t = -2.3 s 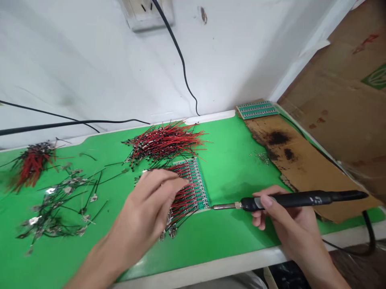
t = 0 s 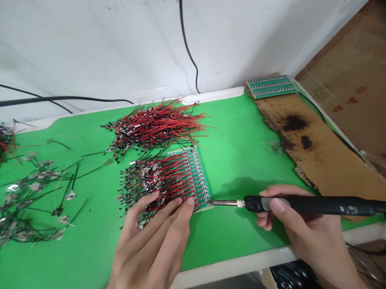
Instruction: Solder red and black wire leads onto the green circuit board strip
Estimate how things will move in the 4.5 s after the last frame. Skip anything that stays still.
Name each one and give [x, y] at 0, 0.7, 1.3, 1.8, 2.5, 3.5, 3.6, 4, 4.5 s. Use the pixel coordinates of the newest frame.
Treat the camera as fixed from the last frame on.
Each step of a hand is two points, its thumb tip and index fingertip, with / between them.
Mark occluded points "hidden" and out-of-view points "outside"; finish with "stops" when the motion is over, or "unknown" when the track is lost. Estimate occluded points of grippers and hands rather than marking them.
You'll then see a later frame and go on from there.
black soldering iron: [294, 205] [294, 205] [293, 205] [293, 204] [297, 204] [304, 203] [303, 204] [297, 204] [294, 203]
red wire lead: [198, 204] [199, 204] [200, 204] [201, 203] [200, 203] [198, 209] [201, 211] [198, 211] [179, 224]
left hand: [178, 220]/[192, 211] [181, 227]/[193, 213] [179, 231]/[193, 213] [212, 254]/[210, 215] [178, 220]/[192, 210] [178, 226]/[194, 217] [177, 232]/[195, 213] [178, 230]/[194, 212] [141, 198]/[148, 185]
right hand: [265, 200]/[260, 195] [267, 198]/[261, 195] [270, 198]/[261, 195] [267, 199]/[261, 195] [271, 197]/[264, 195] [280, 193]/[272, 191] [278, 195]/[273, 193] [276, 199]/[273, 197] [273, 201]/[270, 195]

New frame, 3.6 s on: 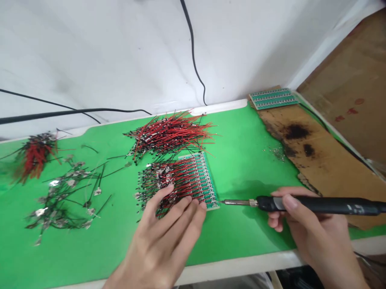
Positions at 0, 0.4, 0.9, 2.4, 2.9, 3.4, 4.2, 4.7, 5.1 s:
black soldering iron: [303, 205] [298, 206] [296, 206] [298, 206] [296, 206] [296, 205] [293, 205] stops
red wire lead: [207, 206] [205, 206] [189, 215] [194, 211] stops
left hand: [187, 224]/[202, 209] [188, 223]/[202, 209] [158, 192]/[165, 181] [174, 218]/[189, 213] [177, 214]/[189, 213] stops
right hand: [279, 196]/[275, 195] [278, 201]/[275, 199] [276, 203]/[273, 198] [271, 198]/[264, 199] stops

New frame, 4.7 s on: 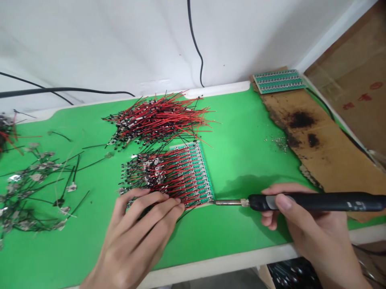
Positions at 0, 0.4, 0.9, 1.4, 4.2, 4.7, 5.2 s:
black soldering iron: [298, 202] [298, 202] [298, 202] [297, 203] outside outside outside
right hand: [274, 194]/[265, 193] [275, 195]/[265, 192] [275, 195]/[265, 192] [275, 196]/[267, 192] [357, 165]/[353, 159] outside outside

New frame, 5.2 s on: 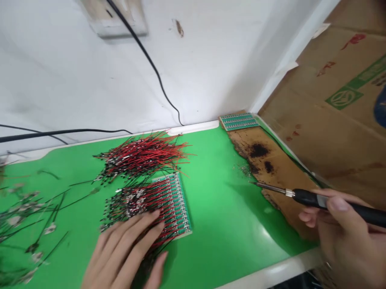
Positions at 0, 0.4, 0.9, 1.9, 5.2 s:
black soldering iron: [329, 204] [270, 199] [250, 201] [219, 174] [219, 173]
green circuit board with soldered wires: [169, 206] [169, 222] [165, 239] stops
black wire lead with metal tab: hidden hidden hidden [139, 194] [156, 200]
left hand: [159, 245]/[164, 220] [163, 259]/[166, 227] [87, 254]/[94, 228] [146, 194]/[144, 168] [140, 219]/[158, 210]
right hand: [319, 194]/[314, 194] [250, 195]/[245, 200] [238, 203]/[235, 203] [203, 174]/[207, 181] [206, 177]/[205, 180]

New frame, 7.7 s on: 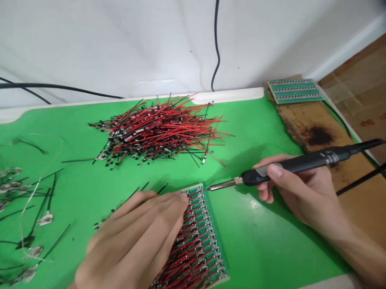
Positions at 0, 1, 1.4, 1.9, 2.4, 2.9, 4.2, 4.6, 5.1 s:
black soldering iron: [288, 166] [293, 167] [296, 169] [295, 171] [296, 172] [299, 169] [296, 168] stops
black wire lead with metal tab: hidden [190, 193] [189, 195] [174, 204] [174, 204] [174, 204] hidden hidden hidden
black wire lead with metal tab: hidden hidden hidden hidden [69, 166] [137, 207] [187, 203] [187, 203] [191, 203]
right hand: [264, 170]/[255, 171] [272, 171]/[261, 173] [275, 168]/[264, 174] [276, 168]/[264, 173] [275, 172]/[262, 177] [277, 170]/[261, 175] [272, 166]/[261, 173] [265, 170]/[257, 175] [265, 169]/[258, 174]

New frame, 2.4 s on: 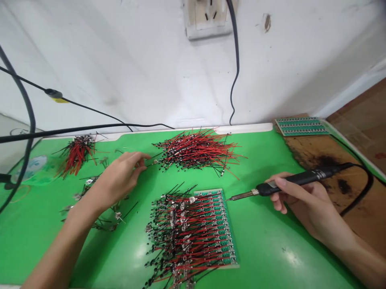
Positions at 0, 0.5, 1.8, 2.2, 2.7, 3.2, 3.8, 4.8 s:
black wire lead with metal tab: [147, 165] [190, 184] [213, 195] [212, 197] [215, 197] stops
left hand: [140, 160]/[151, 159] [198, 188]/[199, 193] [205, 195]/[212, 199] [207, 200]/[211, 203] [208, 200]/[214, 203] [206, 201]/[215, 203] [207, 202]/[215, 204] [207, 206]/[214, 205]

